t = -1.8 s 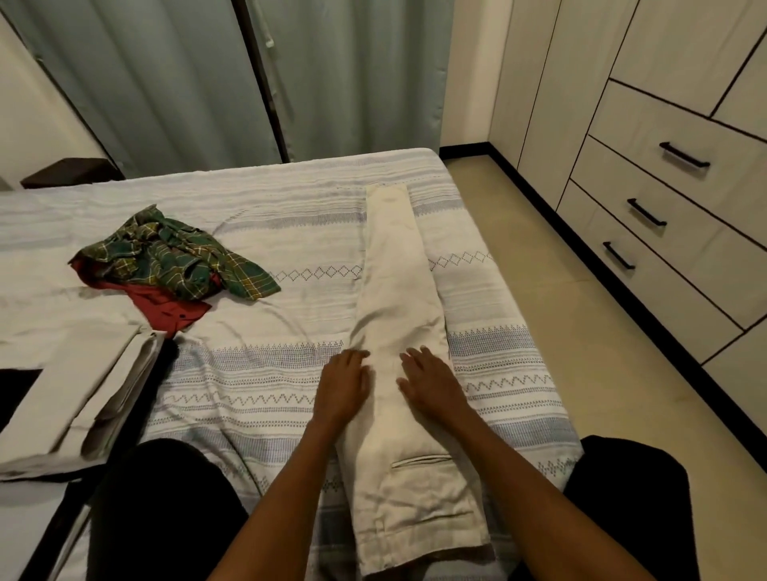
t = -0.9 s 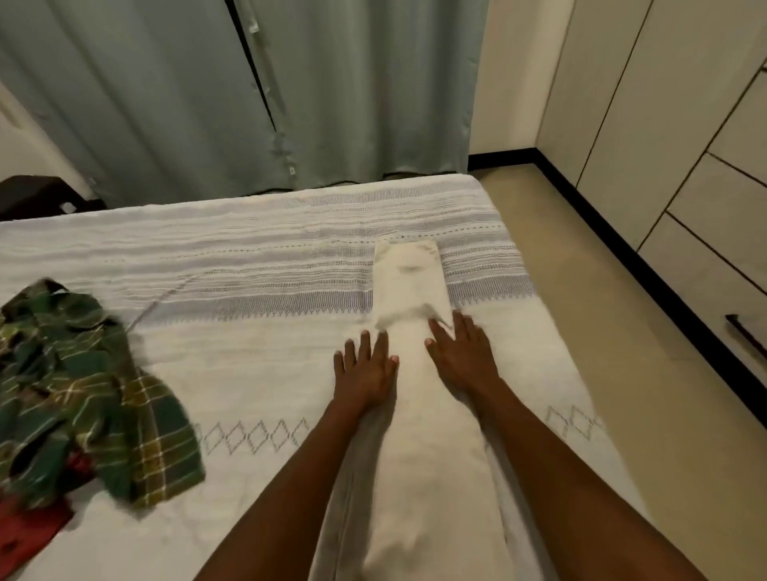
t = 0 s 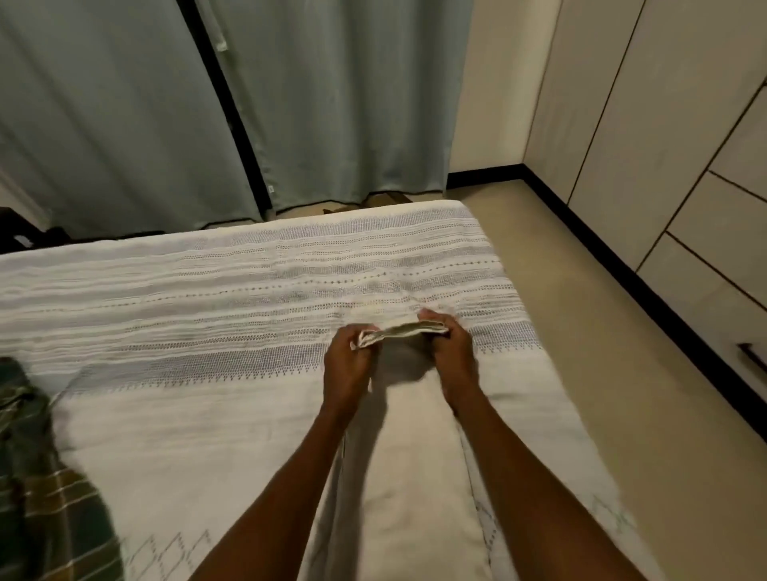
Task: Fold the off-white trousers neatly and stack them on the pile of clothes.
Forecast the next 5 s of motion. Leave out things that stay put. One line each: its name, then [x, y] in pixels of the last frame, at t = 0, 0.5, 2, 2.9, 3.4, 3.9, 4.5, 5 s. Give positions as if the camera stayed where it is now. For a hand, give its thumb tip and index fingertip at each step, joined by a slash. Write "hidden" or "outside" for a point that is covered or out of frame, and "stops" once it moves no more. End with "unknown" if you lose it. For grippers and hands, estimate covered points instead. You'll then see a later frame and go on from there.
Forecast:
off-white trousers: [410, 479] outside outside hidden hidden outside outside outside
left hand: [371, 344]/[378, 336] outside outside outside outside outside outside outside
right hand: [428, 339]/[416, 316] outside/[448, 574] outside unknown

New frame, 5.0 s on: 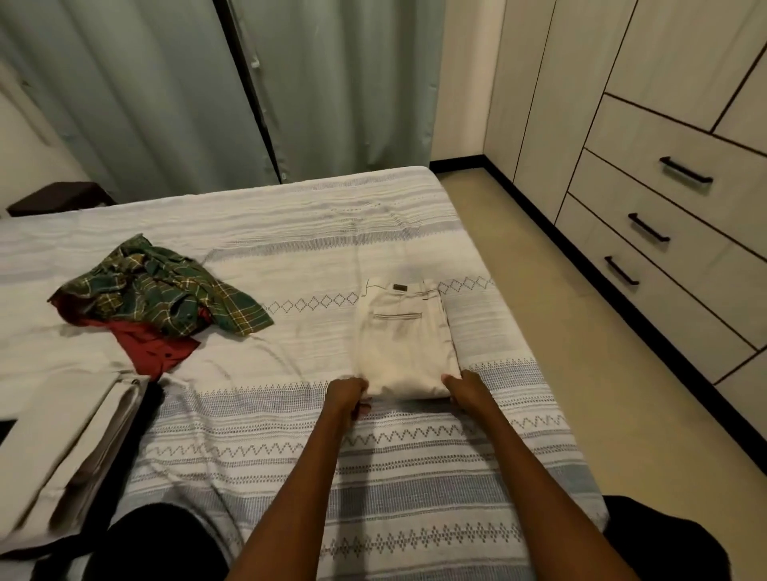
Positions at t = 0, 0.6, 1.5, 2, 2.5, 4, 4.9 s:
off-white trousers: [405, 343] [417, 413] [418, 411] [419, 403] [412, 342] [416, 351] [160, 423]
left hand: [366, 391]/[367, 393] [407, 376]/[394, 350] [363, 482]/[377, 436] [383, 472]/[386, 427] [370, 319]/[368, 335] [392, 387]/[385, 358] [83, 447]/[38, 441]
right hand: [443, 377]/[450, 383] [413, 385]/[419, 359] [457, 501]/[453, 440] [478, 455]/[467, 421] [461, 303]/[457, 310] [446, 381]/[449, 344] [167, 386]/[190, 354]

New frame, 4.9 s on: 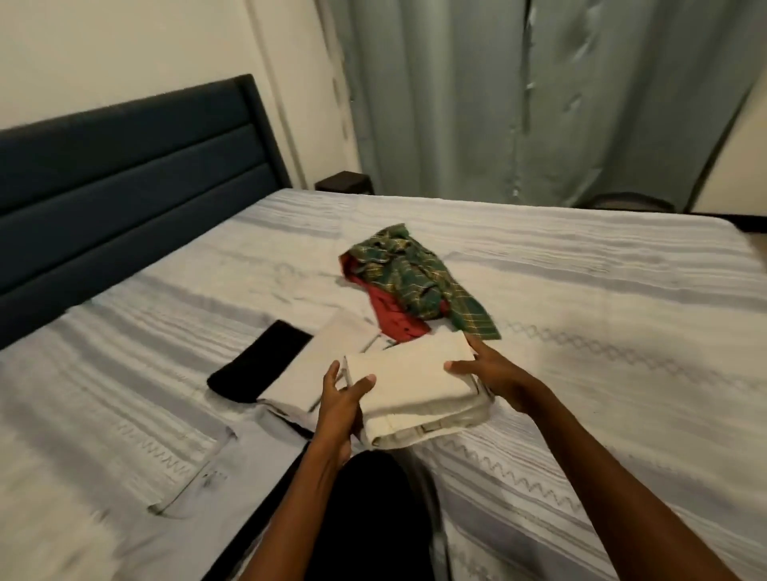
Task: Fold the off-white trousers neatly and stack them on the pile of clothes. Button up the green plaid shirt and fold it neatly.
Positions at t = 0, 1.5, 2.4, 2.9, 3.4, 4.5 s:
off-white trousers: [416, 388] [324, 361] stops
green plaid shirt: [413, 276] [411, 271] [437, 280] [489, 377] [491, 405] [493, 418]
left hand: [374, 380]/[345, 360] [378, 303]/[382, 297] [425, 313]/[435, 325] [503, 459]/[504, 471] [443, 432]/[462, 448] [491, 372]/[474, 338]
right hand: [442, 363]/[453, 341] [416, 311]/[427, 279] [488, 295]/[471, 305] [559, 450]/[551, 457] [523, 387]/[551, 387] [509, 331]/[497, 315]

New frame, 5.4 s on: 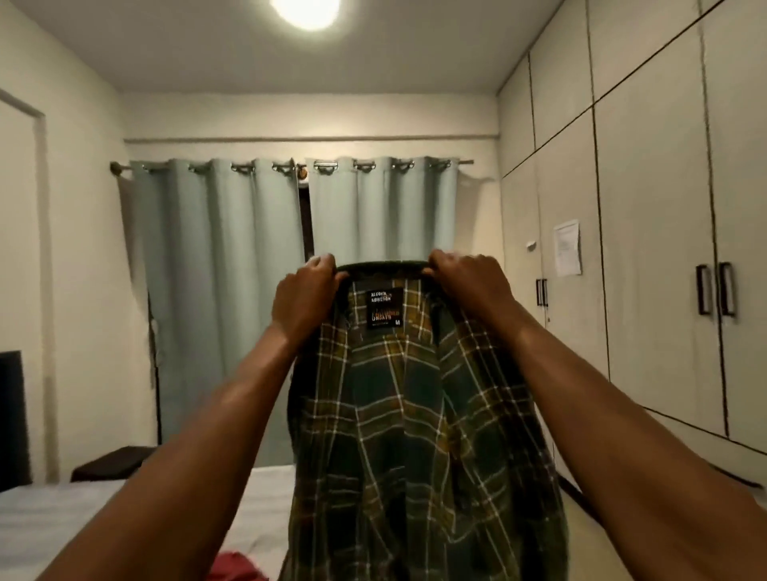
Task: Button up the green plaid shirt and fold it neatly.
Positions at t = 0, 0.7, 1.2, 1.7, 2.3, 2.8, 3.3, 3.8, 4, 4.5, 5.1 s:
green plaid shirt: [413, 431] [466, 393] [429, 406] [431, 369] [430, 365] [430, 533] outside outside outside outside outside
left hand: [343, 271]/[331, 276] [371, 225]/[367, 224] [348, 250]/[340, 252] [367, 204]/[368, 194] [382, 151]/[362, 160] [400, 360]/[370, 382] outside outside outside outside outside
right hand: [425, 274]/[439, 269] [477, 243]/[484, 248] [456, 289]/[487, 277] [455, 180]/[448, 182] [455, 153]/[466, 142] [442, 360]/[449, 364] outside outside outside outside outside

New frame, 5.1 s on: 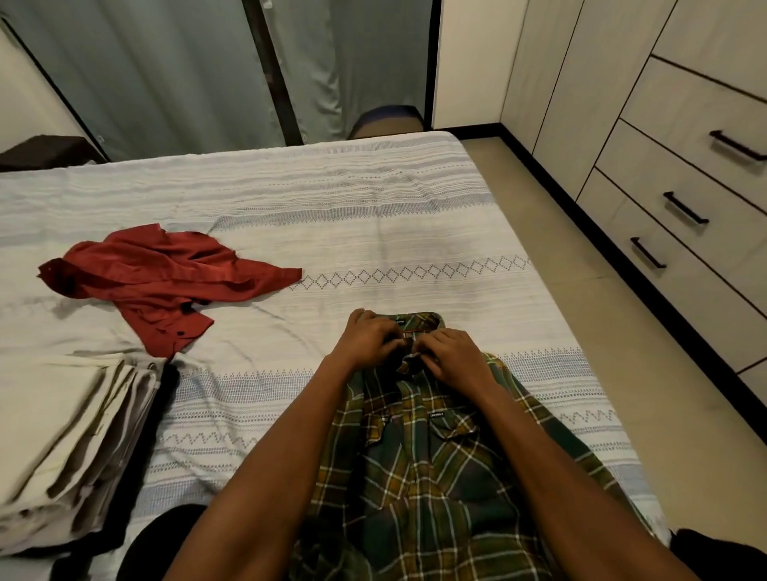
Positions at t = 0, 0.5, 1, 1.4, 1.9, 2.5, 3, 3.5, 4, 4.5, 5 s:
green plaid shirt: [422, 461] [422, 467] [421, 471] [417, 480] [417, 488] [418, 487] [412, 487] [420, 463] [416, 452] [414, 464] [419, 460]
left hand: [402, 340]/[400, 335] [399, 326]/[394, 341] [394, 325]/[392, 338] [399, 336]/[396, 336] [402, 338]/[400, 343] [366, 318]/[363, 321] [385, 380]/[383, 339] [382, 343]/[374, 325] [377, 348]/[376, 322] [372, 376]/[379, 355] [402, 365]/[395, 358]
right hand: [424, 360]/[422, 352] [411, 340]/[412, 331] [404, 331]/[403, 325] [402, 331]/[403, 328] [407, 338]/[407, 341] [397, 337]/[398, 332] [408, 399]/[416, 380] [423, 348]/[419, 326] [416, 341]/[416, 317] [386, 372]/[408, 358] [412, 360]/[417, 358]

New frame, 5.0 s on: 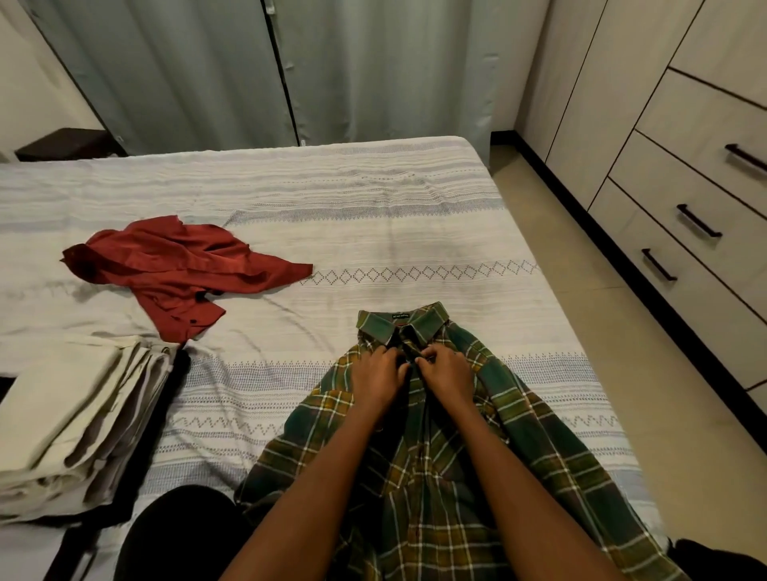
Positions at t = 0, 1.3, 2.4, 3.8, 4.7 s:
green plaid shirt: [419, 455] [417, 454] [417, 485] [424, 487] [425, 488]
left hand: [406, 361]/[400, 355] [402, 350]/[396, 348] [385, 402]/[391, 394] [409, 397]/[416, 404] [410, 396]/[415, 405]
right hand: [417, 357]/[422, 356] [407, 359]/[409, 351] [423, 433]/[434, 422] [421, 399]/[424, 396] [422, 402]/[418, 395]

